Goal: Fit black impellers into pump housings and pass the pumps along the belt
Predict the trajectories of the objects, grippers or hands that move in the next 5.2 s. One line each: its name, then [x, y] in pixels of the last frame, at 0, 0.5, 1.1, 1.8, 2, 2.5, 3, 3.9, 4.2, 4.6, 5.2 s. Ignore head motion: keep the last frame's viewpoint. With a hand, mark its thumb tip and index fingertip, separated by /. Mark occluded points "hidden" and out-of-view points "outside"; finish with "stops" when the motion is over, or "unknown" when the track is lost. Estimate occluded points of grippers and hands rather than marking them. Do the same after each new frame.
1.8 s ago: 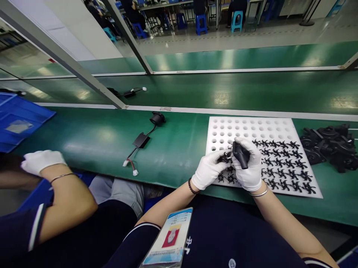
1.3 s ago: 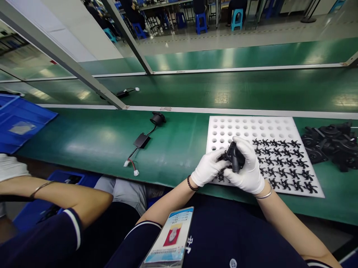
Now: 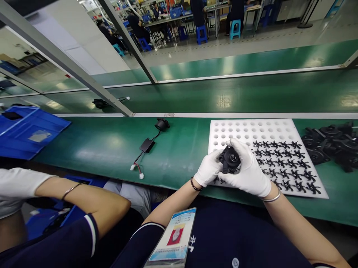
black pump housing: [230, 159] [230, 163] [232, 162] [230, 167] [233, 173] [237, 172] [238, 154] [245, 165] [242, 158] [242, 157] [238, 154]
left hand: [229, 163]/[232, 151] [226, 163]/[230, 151] [231, 162]/[234, 154] [232, 164]/[234, 159] [231, 170]/[233, 166] [229, 173]/[233, 171] [230, 166]/[233, 155] [229, 165]/[230, 157] [229, 162]/[228, 154] [231, 160]/[229, 153] [233, 159]/[229, 146]
right hand: [220, 172]/[229, 140] [225, 174]/[229, 140] [218, 167]/[230, 145] [220, 173]/[225, 152] [228, 181]/[223, 165] [231, 185]/[225, 167] [234, 165]/[236, 145] [223, 172]/[230, 154] [226, 163]/[235, 142] [224, 160]/[236, 143] [225, 157]/[232, 145]

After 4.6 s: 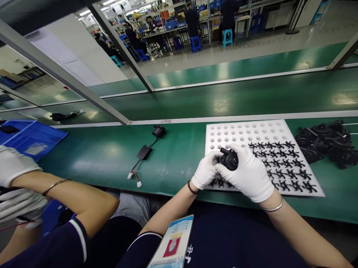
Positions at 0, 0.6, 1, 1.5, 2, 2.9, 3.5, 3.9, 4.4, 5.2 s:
black pump housing: [230, 159] [227, 158] [236, 154] [214, 141] [176, 131] [208, 89] [104, 105] stops
black pump motor with cable: [159, 132] [159, 132] [159, 132] [153, 129] [155, 131] [209, 79] [108, 107] stops
black pump housing: hidden hidden hidden hidden hidden hidden hidden [353, 131] [274, 146] [258, 147]
black impeller: hidden hidden hidden hidden hidden hidden hidden [224, 153] [228, 147] [242, 165]
left hand: [227, 163]/[224, 156] [228, 161]/[224, 149] [237, 168]/[228, 140] [166, 130]/[158, 126] [176, 138]/[171, 124] [213, 99]/[206, 87] [223, 135]/[226, 131] [225, 155]/[225, 156] [223, 147]/[221, 149] [241, 166]/[237, 163]
right hand: [219, 163]/[230, 146] [220, 160]/[227, 148] [243, 142]/[232, 143] [245, 134]/[235, 132] [180, 119]/[182, 111] [232, 95]/[235, 93] [314, 119]/[319, 126] outside/[338, 123] [289, 138]/[280, 136] [264, 135]/[255, 138]

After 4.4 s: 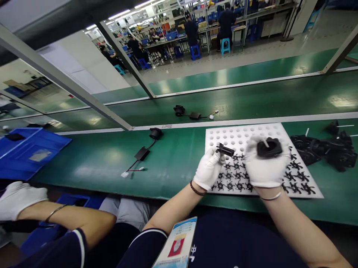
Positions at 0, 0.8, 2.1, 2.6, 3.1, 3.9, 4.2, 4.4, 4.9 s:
black pump housing: [269, 148] [255, 147] [236, 149] [232, 157] [229, 158] [239, 139] [208, 137] [185, 129] [178, 124]
black impeller: [225, 150] [240, 167] [224, 165] [227, 165] [226, 164] hidden hidden hidden hidden
black pump motor with cable: [156, 133] [156, 133] [156, 133] [156, 133] [156, 133] [156, 133] [155, 128] [165, 131] [175, 126]
left hand: [220, 150]/[220, 152] [238, 169]/[235, 166] [231, 168]/[231, 157] [227, 168]/[232, 161] [230, 169]/[234, 161] [178, 137]/[170, 129] [163, 130]/[156, 127] [173, 136]/[165, 126] [188, 133]/[173, 114]
right hand: [283, 140]/[275, 139] [260, 138]/[251, 141] [258, 144]/[241, 147] [243, 157]/[236, 150] [237, 155]/[230, 151] [260, 131]/[248, 130] [233, 133]/[225, 132] [201, 122]/[198, 124] [185, 126]/[191, 110]

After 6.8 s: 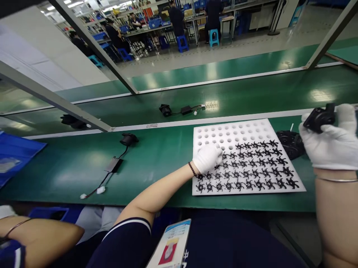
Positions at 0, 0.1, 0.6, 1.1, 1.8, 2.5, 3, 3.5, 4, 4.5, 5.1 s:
black pump housing: [319, 118] [312, 129] [206, 154] [192, 160] [162, 157] [185, 163] [176, 155] [183, 161] [174, 153] [82, 151] [87, 129]
black impeller: [222, 153] [223, 154] [217, 153] [210, 162] [202, 158] [209, 164] [207, 162] hidden hidden hidden hidden
black pump motor with cable: [129, 139] [129, 139] [129, 139] [129, 139] [129, 139] [129, 139] [129, 139] [129, 139] [121, 136] [139, 143] [147, 137]
left hand: [220, 157]/[219, 160] [218, 153]/[217, 158] [211, 159]/[208, 157] [213, 165]/[207, 155] [209, 163]/[195, 142] [209, 165]/[211, 158] [211, 164]/[208, 159] [222, 173]/[206, 143] [143, 136]/[125, 131] [145, 148]/[131, 137] [158, 144]/[154, 123]
right hand: [320, 130]/[351, 103] [308, 138]/[327, 118] [209, 156]/[214, 147] [213, 165]/[210, 157] [234, 149]/[227, 138] [212, 168]/[215, 148] [219, 156]/[223, 140] [222, 146]/[211, 151] [230, 137]/[227, 135] [189, 129]/[183, 133] [172, 164]/[178, 134]

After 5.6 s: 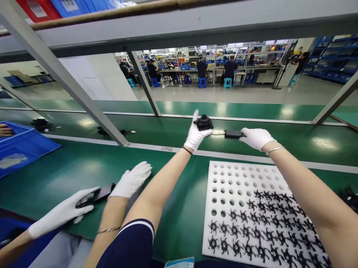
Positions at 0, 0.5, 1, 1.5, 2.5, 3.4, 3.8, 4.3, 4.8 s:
black pump housing: [196, 144] [200, 135] [161, 153] stops
black pump motor with cable: [204, 125] [201, 137] [162, 153] stops
black pump housing: hidden hidden hidden outside [265, 188] [265, 222] [261, 219] [247, 209] [256, 194]
black impeller: hidden hidden hidden [249, 204] [254, 220] [235, 208] [238, 212] [237, 214] hidden
right hand: [241, 139]/[244, 137] [265, 153]/[266, 148] [309, 187]/[303, 178] outside [270, 188]/[270, 198] [277, 230]/[253, 201] [270, 216]/[253, 197] [247, 208]/[237, 190] [262, 186]/[251, 186]

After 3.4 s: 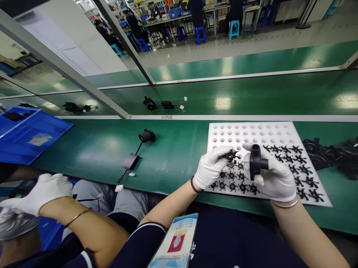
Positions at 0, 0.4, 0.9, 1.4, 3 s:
black pump housing: [257, 162] [254, 160] [241, 155] [254, 145] [145, 79]
black pump motor with cable: [147, 136] [147, 136] [147, 136] [147, 136] [162, 99]
left hand: [230, 158]/[232, 149] [232, 163]/[233, 153] [236, 164]/[232, 149] [228, 183]/[222, 154] [161, 96]/[153, 80]
right hand: [266, 165]/[247, 147] [263, 157]/[248, 144] [241, 153]/[234, 142] [261, 138]/[249, 137] [175, 148]/[182, 127]

